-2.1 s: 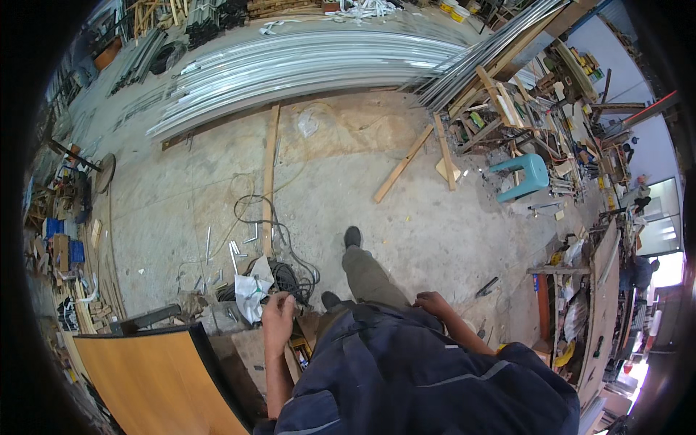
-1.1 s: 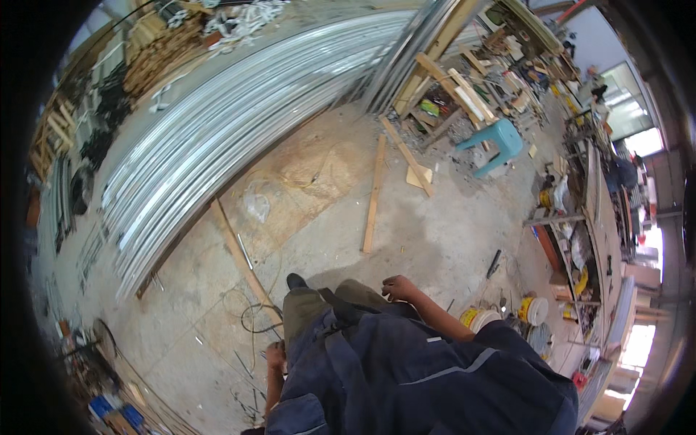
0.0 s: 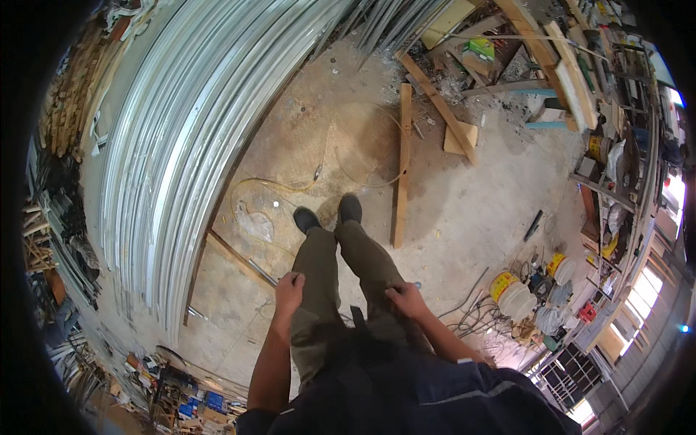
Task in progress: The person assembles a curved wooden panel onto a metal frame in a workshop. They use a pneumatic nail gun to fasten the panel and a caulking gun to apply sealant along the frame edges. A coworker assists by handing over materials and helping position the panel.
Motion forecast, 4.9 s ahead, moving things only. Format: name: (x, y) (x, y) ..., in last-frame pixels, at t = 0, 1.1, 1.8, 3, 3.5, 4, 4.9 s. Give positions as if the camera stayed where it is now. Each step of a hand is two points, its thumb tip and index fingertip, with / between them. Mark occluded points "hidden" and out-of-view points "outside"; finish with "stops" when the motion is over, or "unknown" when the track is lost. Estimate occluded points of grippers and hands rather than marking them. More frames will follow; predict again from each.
yellowish air hose with metal coupler: (285, 187) (282, 206) (313, 320) (474, 176) (305, 362) (306, 425) outside
left hand: (302, 276)/(299, 275) (327, 173)/(322, 170) (295, 380)/(284, 366) (216, 386)/(212, 380) (318, 392)/(322, 389) outside outside
right hand: (388, 291)/(387, 287) (390, 241)/(387, 240) (317, 384)/(303, 353) (566, 120)/(566, 100) (374, 251)/(379, 247) (226, 304)/(232, 294) outside

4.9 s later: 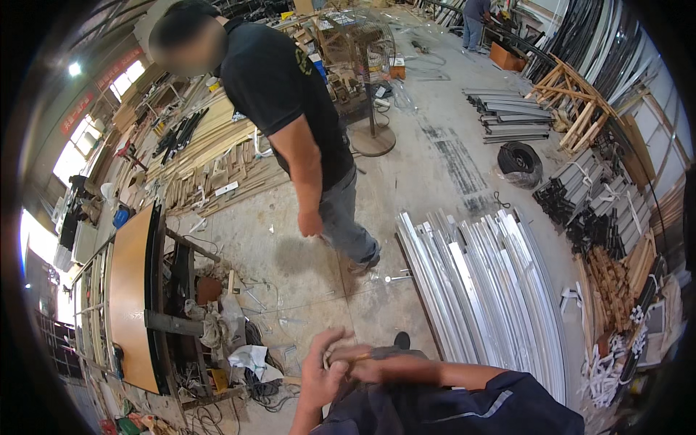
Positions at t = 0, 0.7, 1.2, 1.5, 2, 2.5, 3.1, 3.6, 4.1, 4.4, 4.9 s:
yellowish air hose with metal coupler: (339, 357) (351, 289) (358, 222) (358, 200) (317, 198) (325, 149) (279, 95) (280, 81) (276, 73) (281, 23) (278, 33)
left hand: (348, 355)/(340, 333) (313, 302)/(313, 300) (344, 238)/(344, 230) (342, 239)/(340, 237) (260, 270)/(258, 269) (239, 232)/(238, 238) (231, 143)/(229, 149) (253, 134)/(251, 137) (238, 123)/(236, 128) (237, 85)/(236, 92) (253, 73)/(251, 79)
right hand: (339, 369)/(337, 368) (587, 212)/(591, 213) (381, 223)/(377, 225) (352, 199)/(343, 200) (298, 160)/(294, 165) (300, 109)/(299, 115) (268, 77)/(268, 81) (267, 62)/(269, 65) (270, 56)/(275, 60) (283, 11)/(285, 17) (294, 2)/(299, 2)

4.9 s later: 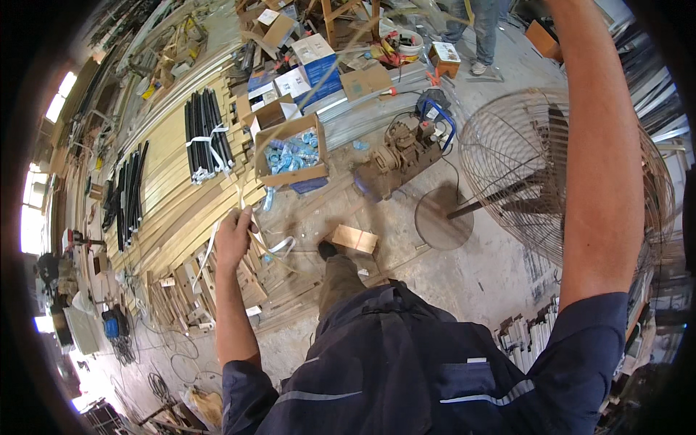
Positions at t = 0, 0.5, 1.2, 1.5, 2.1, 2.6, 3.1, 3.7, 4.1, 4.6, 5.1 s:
yellowish air hose with metal coupler: (326, 76) (371, 110) (351, 85) (355, 54) (382, 70) (387, 51) (408, 71) outside (349, 125) stops
left hand: (248, 211)/(249, 230) (277, 210)/(274, 212) (244, 185)/(241, 189) (258, 147)/(259, 157) (298, 105)/(295, 114) (321, 41)/(318, 43) (357, 61)/(356, 59) (289, 222)/(286, 228) (308, 208)/(310, 219) (321, 255)/(325, 260) (373, 316)/(380, 314)
right hand: outside (426, 2)/(429, 10) (443, 29)/(444, 34) (459, 21)/(458, 26) (450, 28)/(447, 32) (448, 19)/(446, 22) (456, 13)/(454, 18) (454, 11)/(455, 14) (409, 75)/(411, 78) (345, 182)/(339, 183) (327, 173)/(325, 172)

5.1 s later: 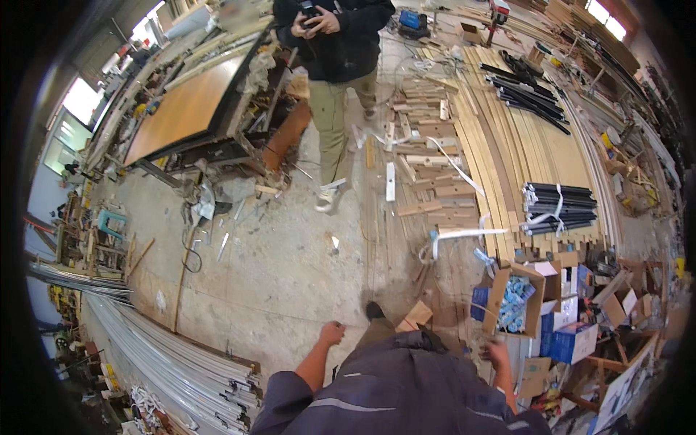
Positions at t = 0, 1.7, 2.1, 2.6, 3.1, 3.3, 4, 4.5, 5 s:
left hand: (345, 326)/(343, 330) (300, 340)/(304, 342) (198, 288)/(204, 289) (199, 320)/(206, 324) (162, 294)/(166, 298) (132, 267)/(135, 270) (132, 228)/(133, 231) (138, 154)/(140, 156) (154, 121)/(156, 123)
right hand: (486, 345)/(487, 340) (349, 222)/(352, 222) (271, 232)/(278, 234) (194, 225)/(200, 228) (161, 221)/(167, 221) (149, 217)/(154, 215) (126, 165)/(129, 165) (143, 126)/(146, 126) (158, 116)/(160, 123)

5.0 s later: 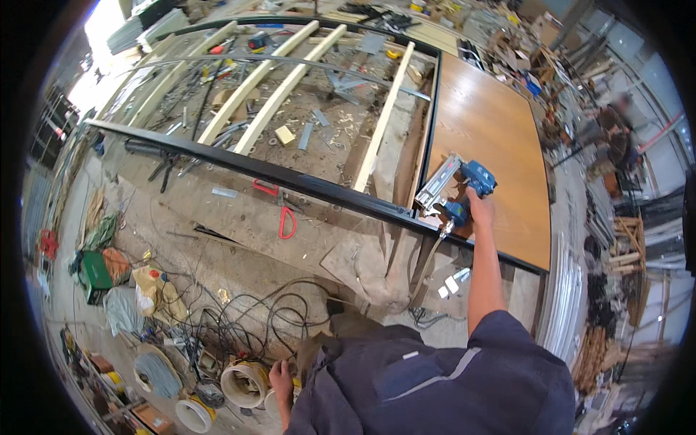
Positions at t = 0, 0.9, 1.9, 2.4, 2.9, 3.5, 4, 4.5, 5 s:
blue pneumatic nail gun: (462, 187) (490, 239) (426, 187) (419, 186) (422, 202) (446, 163) (447, 107) (441, 107) (440, 111)
left hand: (283, 363)/(286, 362) (404, 153)/(403, 157) (427, 189)/(423, 182) (426, 188)/(422, 176) (429, 186)/(427, 168) (400, 188)/(400, 187) (292, 172)/(294, 167) (294, 174)/(295, 169) (290, 178)/(291, 170)
right hand: (470, 192)/(472, 199) (491, 264)/(492, 255) (419, 209)/(423, 214) (413, 210)/(422, 218) (415, 230)/(419, 230) (445, 202)/(449, 200) (446, 121)/(452, 126) (443, 123)/(448, 129) (446, 131)/(452, 137)

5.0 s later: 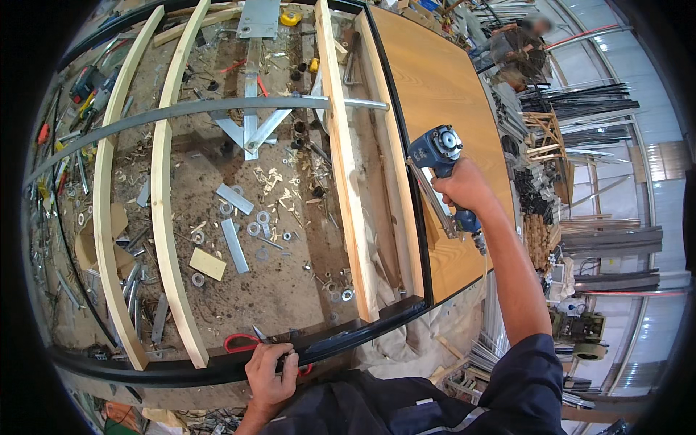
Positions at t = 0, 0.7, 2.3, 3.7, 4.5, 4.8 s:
blue pneumatic nail gun: (439, 165) (511, 71) hidden (403, 26) (449, 324) (440, 377)
left hand: (292, 356)/(287, 349) (300, 357)/(294, 349) (266, 335)/(263, 334) (275, 345)/(265, 342) (273, 325)/(268, 329) (283, 322)/(277, 322)
right hand: (440, 183)/(445, 187) (499, 87)/(497, 88) unknown

